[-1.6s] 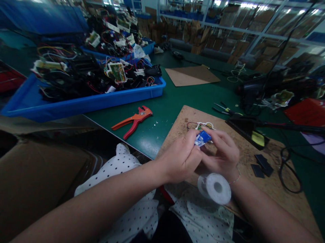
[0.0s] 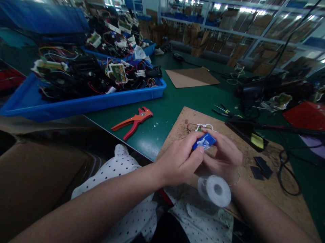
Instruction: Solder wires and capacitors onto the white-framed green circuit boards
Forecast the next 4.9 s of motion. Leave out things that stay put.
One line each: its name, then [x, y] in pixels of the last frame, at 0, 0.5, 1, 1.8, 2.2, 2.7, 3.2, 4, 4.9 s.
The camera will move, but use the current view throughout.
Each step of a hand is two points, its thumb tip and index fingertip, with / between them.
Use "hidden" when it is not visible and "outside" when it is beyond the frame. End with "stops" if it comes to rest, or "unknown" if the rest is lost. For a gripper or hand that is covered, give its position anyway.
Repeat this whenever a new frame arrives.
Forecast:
left hand: [203, 148]/[208, 137] [199, 151]/[208, 137] [200, 154]/[207, 138] [202, 156]/[206, 137] [200, 156]/[206, 137] [200, 156]/[207, 139] [202, 146]/[208, 143] [199, 146]/[207, 143] [196, 146]/[208, 143]

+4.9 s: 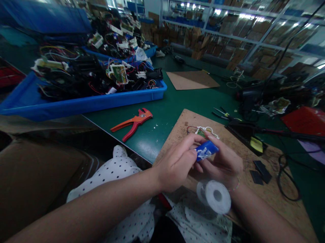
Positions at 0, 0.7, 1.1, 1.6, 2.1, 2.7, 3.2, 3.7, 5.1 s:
blue battery pack with white residue: [206, 151] [207, 151] [208, 151] [214, 144] [216, 142] [206, 140] [206, 141] [204, 142] [181, 124]
left hand: [196, 150]/[208, 147] [195, 149]/[207, 146] [200, 148]/[207, 146] [187, 136]/[195, 133] [191, 134]/[191, 132] [201, 148]/[202, 145] [192, 135]/[192, 138] [195, 142]/[194, 145] [149, 114]/[143, 126]
right hand: [196, 157]/[209, 138] [195, 156]/[208, 137] [197, 157]/[211, 139] [199, 152]/[217, 131] [201, 149]/[220, 129] [197, 149]/[209, 129] [195, 150]/[209, 129] [196, 150]/[207, 130] [180, 134]/[185, 118]

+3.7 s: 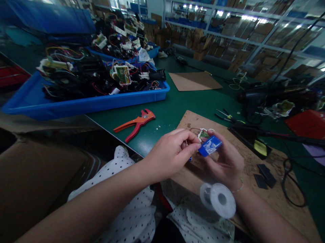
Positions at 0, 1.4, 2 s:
blue battery pack with white residue: [210, 146] [185, 127] [164, 129]
left hand: [200, 146]/[198, 148] [152, 115]/[146, 127] [172, 149]/[166, 142]
right hand: [200, 153]/[212, 133] [183, 137]/[189, 120] [220, 120]/[222, 113]

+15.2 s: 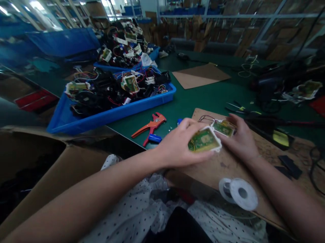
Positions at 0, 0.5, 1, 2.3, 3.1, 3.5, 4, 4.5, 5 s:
white-framed green circuit board: [203, 141] [206, 149] [201, 147] [208, 152] [208, 150] [210, 151] stops
left hand: [213, 156]/[212, 128] [198, 170]/[204, 130] [189, 144]/[195, 138] [211, 143]/[201, 141] [184, 130]/[187, 121] [204, 147]/[212, 140] [206, 148]/[214, 140] [204, 148]/[213, 139] [208, 149]/[214, 139]
right hand: [214, 133]/[229, 114] [224, 146]/[220, 138] [204, 155]/[199, 153] [210, 147]/[207, 144] [208, 145]/[207, 148] [210, 145]/[206, 146] stops

